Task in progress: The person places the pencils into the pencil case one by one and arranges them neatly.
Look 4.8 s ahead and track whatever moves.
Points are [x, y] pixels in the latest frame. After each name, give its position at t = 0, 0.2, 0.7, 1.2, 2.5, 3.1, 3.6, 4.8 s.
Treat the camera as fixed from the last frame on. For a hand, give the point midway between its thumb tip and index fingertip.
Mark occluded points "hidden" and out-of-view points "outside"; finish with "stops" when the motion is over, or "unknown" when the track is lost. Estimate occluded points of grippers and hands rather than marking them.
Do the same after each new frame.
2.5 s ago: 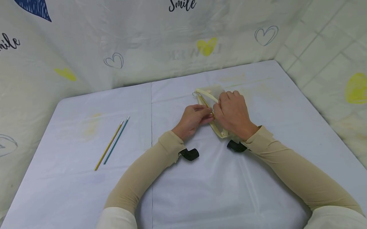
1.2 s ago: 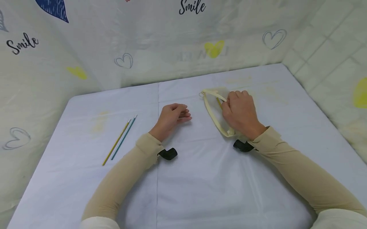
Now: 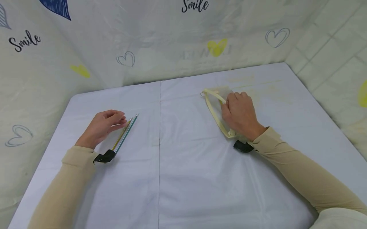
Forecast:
yellow pencil: [119, 139] [119, 139] [119, 140] [117, 135] [170, 115] [199, 110] [213, 112] [219, 111]
left hand: [129, 116] [126, 122] [129, 131] [128, 126] [169, 104] [194, 102] [209, 104] [221, 105]

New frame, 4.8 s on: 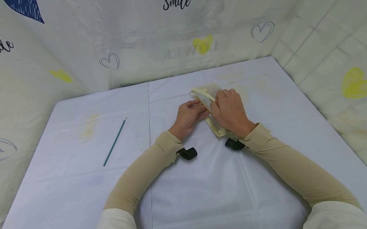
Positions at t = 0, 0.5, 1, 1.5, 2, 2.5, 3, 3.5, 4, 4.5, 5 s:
teal pencil: [115, 142] [115, 142] [115, 142] [115, 142] [115, 142] [115, 142] [115, 142] [115, 141] [118, 141] [136, 137] [177, 130]
left hand: [209, 104] [213, 106] [190, 104] [150, 101] [121, 108] [113, 122] [117, 124] [122, 132] [126, 131] [142, 126] [171, 117]

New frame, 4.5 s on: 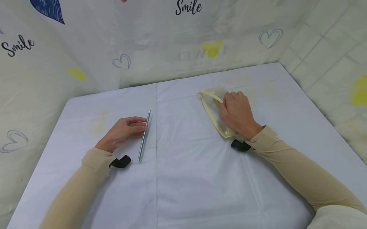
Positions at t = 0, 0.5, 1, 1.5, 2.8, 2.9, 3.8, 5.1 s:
teal pencil: [144, 135] [184, 130] [199, 126] [208, 124] [210, 123] [206, 124] [208, 112] [217, 113]
left hand: [150, 125] [179, 117] [193, 115] [207, 115] [211, 121] [210, 121] [209, 104] [219, 106]

